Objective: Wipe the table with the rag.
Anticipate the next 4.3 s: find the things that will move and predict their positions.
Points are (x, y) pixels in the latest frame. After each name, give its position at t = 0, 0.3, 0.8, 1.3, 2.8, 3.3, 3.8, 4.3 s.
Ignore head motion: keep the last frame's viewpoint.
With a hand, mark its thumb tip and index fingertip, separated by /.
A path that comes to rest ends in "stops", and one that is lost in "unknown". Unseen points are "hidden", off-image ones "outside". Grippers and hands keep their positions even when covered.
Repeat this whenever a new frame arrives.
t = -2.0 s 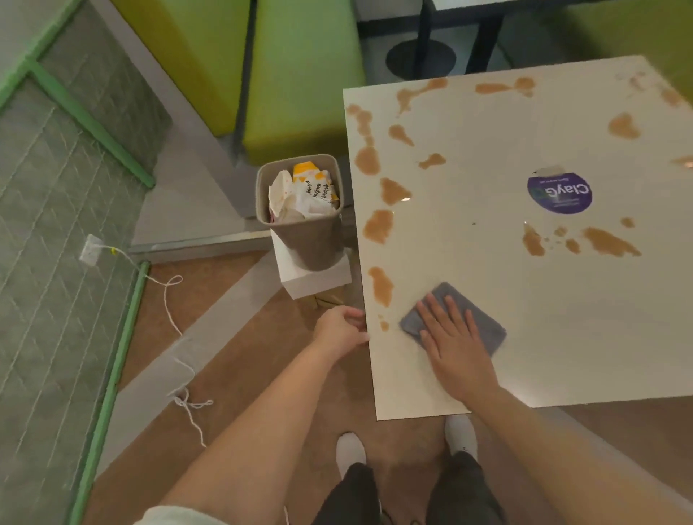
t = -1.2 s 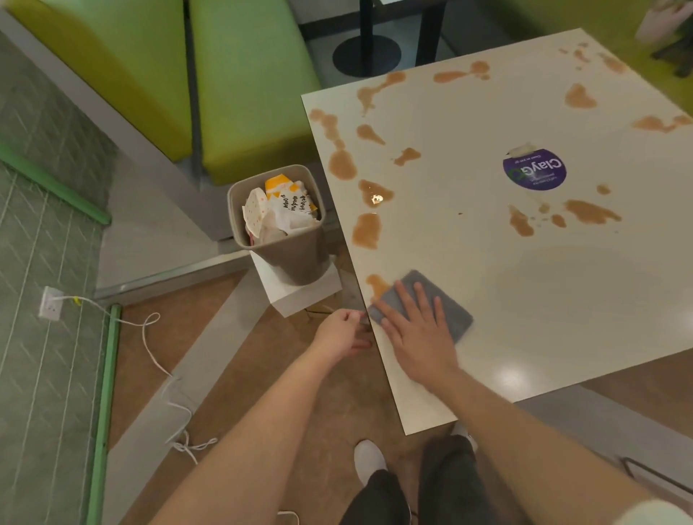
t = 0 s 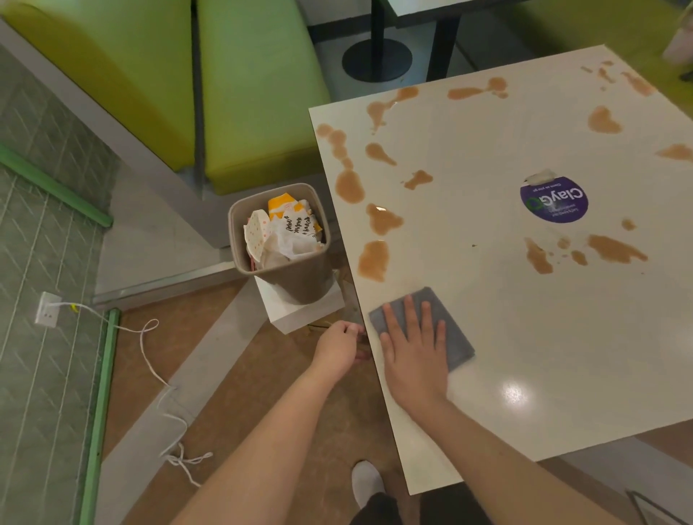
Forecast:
gray-blue rag: (422, 332) (436, 305) (440, 304) (434, 310) (426, 291) (418, 309) (392, 279) (407, 251)
left hand: (353, 325)/(364, 332) (365, 308)/(359, 309) (362, 309)/(353, 305) (360, 311)/(354, 304) (362, 310)/(357, 295) stops
right hand: (389, 332)/(392, 309) (407, 302)/(410, 273) (408, 305)/(408, 276) (404, 317)/(401, 289) (404, 288)/(402, 291) (405, 317)/(392, 293) (377, 281)/(366, 268) (400, 249)/(390, 238)

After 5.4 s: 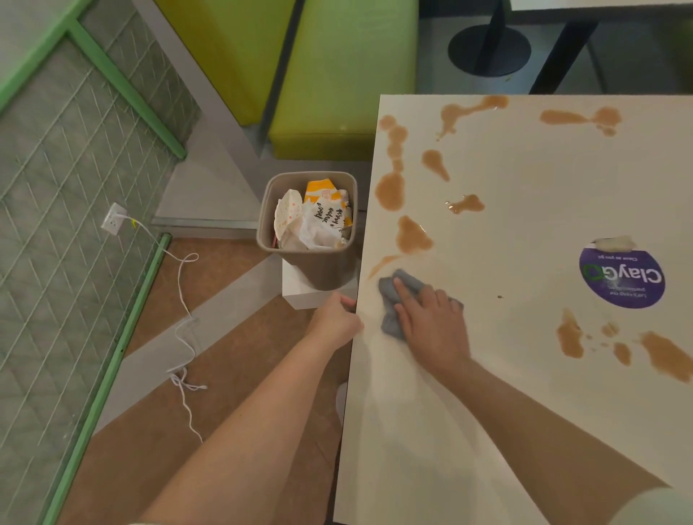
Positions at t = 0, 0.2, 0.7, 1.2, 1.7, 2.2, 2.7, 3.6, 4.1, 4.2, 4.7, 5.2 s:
gray-blue rag: (416, 305) (439, 286) (421, 278) (424, 275) (411, 273) (417, 261) (433, 233) (430, 248) (416, 260) (412, 262) (387, 238) (391, 211)
left hand: (358, 320)/(356, 308) (357, 290)/(364, 283) (355, 267)/(363, 266) (368, 250)/(364, 257) (368, 252)/(363, 234) (365, 252)/(363, 234) (365, 252)/(362, 234) (366, 251)/(363, 232) (366, 254)/(363, 236) (367, 255)/(363, 234) (363, 208)/(371, 200) (364, 185)/(371, 187)
right hand: (403, 306)/(403, 282) (433, 283)/(435, 262) (415, 275)/(416, 257) (416, 275)/(419, 253) (402, 275)/(405, 251) (408, 259)/(410, 238) (425, 227)/(426, 210) (417, 246)/(424, 229) (407, 256)/(414, 235) (402, 259)/(406, 237) (377, 231)/(384, 216) (385, 198)/(391, 187)

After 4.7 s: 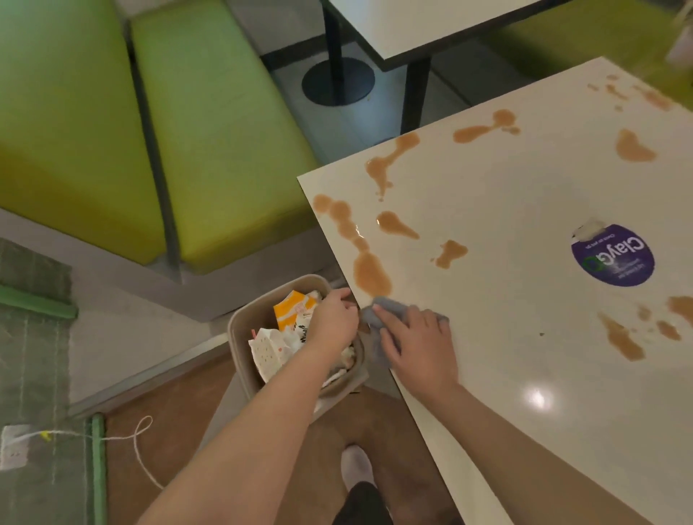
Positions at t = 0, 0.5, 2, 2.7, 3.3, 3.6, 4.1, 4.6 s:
gray-blue rag: (400, 330) (385, 297) (400, 255) (389, 251) (392, 237) (395, 233) (362, 217) (368, 208)
left hand: (352, 306)/(351, 291) (336, 280)/(342, 275) (330, 243)/(324, 241) (336, 247)/(322, 242) (337, 247)/(322, 242) (323, 245)/(325, 242) (308, 244)/(324, 236) (310, 240)/(317, 227)
right hand: (387, 329)/(381, 306) (373, 288)/(369, 271) (390, 250)/(388, 238) (380, 248)/(378, 230) (382, 234)/(384, 218) (386, 234)/(384, 217) (351, 215)/(351, 203) (355, 206)/(366, 193)

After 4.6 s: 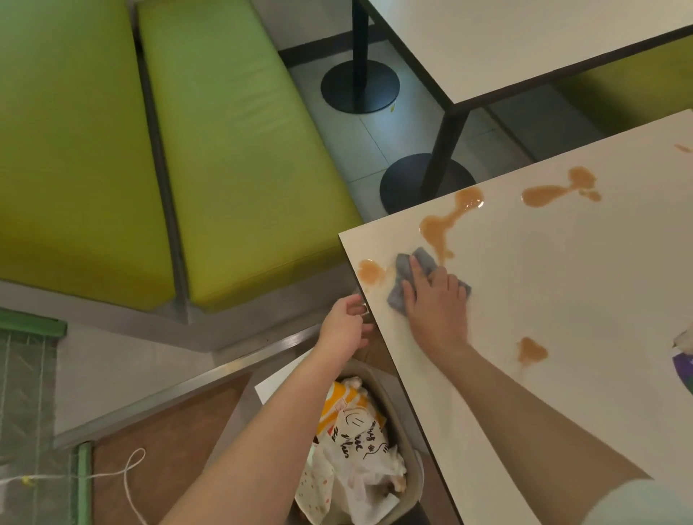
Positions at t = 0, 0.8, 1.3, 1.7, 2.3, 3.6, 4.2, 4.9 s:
gray-blue rag: (426, 284) (407, 298) (395, 296) (414, 283) (426, 282) (540, 348) (539, 370) (537, 305)
left hand: (355, 319)/(361, 298) (354, 314)/(362, 293) (345, 318)/(359, 298) (352, 297)/(358, 285) (379, 309)/(357, 285) (401, 326)/(356, 292) (398, 330)/(362, 307) (424, 294)/(356, 311)
right hand: (411, 283)/(421, 262) (393, 315)/(401, 304) (362, 280)/(359, 276) (385, 275)/(390, 251) (402, 279)/(394, 250) (511, 337)/(511, 301) (510, 364)/(502, 325) (501, 313)/(493, 271)

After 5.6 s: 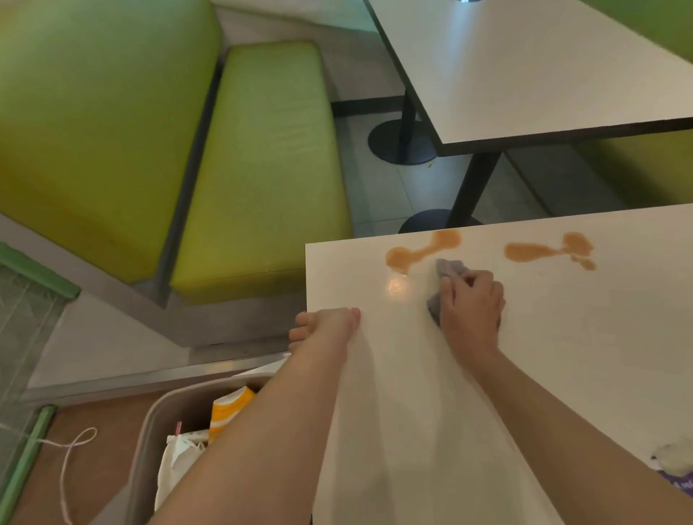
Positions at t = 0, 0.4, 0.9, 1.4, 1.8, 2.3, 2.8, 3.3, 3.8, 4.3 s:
gray-blue rag: (458, 292) (470, 236) (444, 254) (423, 268) (417, 278) (434, 265) (443, 283) (437, 313) (482, 359) (551, 432)
left hand: (353, 311)/(308, 328) (355, 304)/(310, 318) (354, 300)/(307, 316) (356, 300)/(308, 316) (355, 298)/(309, 314) (355, 298)/(309, 314) (356, 300)/(311, 313) (352, 295)/(297, 300) (354, 339)/(332, 318) (440, 451)/(433, 413)
right hand: (448, 279)/(451, 271) (475, 217)/(458, 233) (428, 246)/(415, 228) (405, 259)/(388, 244) (396, 272)/(380, 254) (410, 259)/(402, 236) (413, 274)/(415, 246) (410, 310)/(403, 278) (457, 356)/(446, 318) (521, 421)/(515, 372)

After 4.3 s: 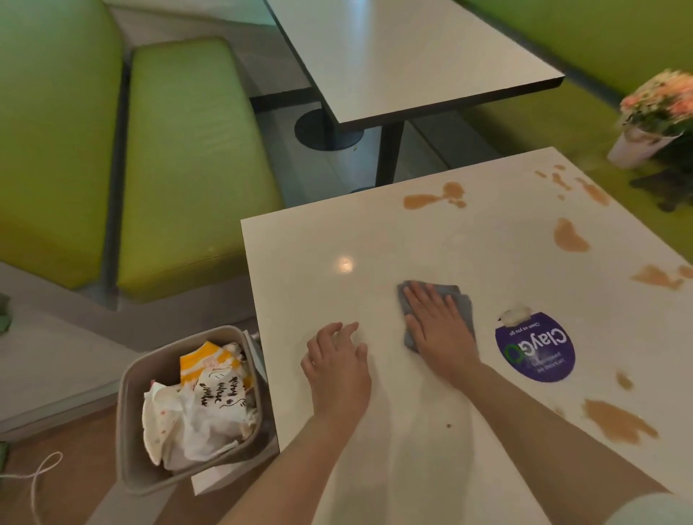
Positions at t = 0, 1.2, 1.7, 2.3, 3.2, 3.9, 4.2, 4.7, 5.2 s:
gray-blue rag: (435, 317) (465, 442) outside outside (610, 483) (605, 429) (587, 431) (562, 445) (576, 497)
left hand: (360, 345)/(354, 322) (390, 433)/(378, 398) (435, 512)/(400, 468) (434, 512)/(398, 450) (506, 459)/(463, 416) (506, 460)/(463, 416) (504, 461)/(463, 416) stops
right hand: (414, 314)/(411, 285) (434, 435)/(432, 388) outside/(460, 487) outside/(530, 467) (584, 486)/(560, 435) (581, 434)/(556, 391) (568, 430)/(538, 391) (531, 450)/(509, 406) (547, 512)/(513, 468)

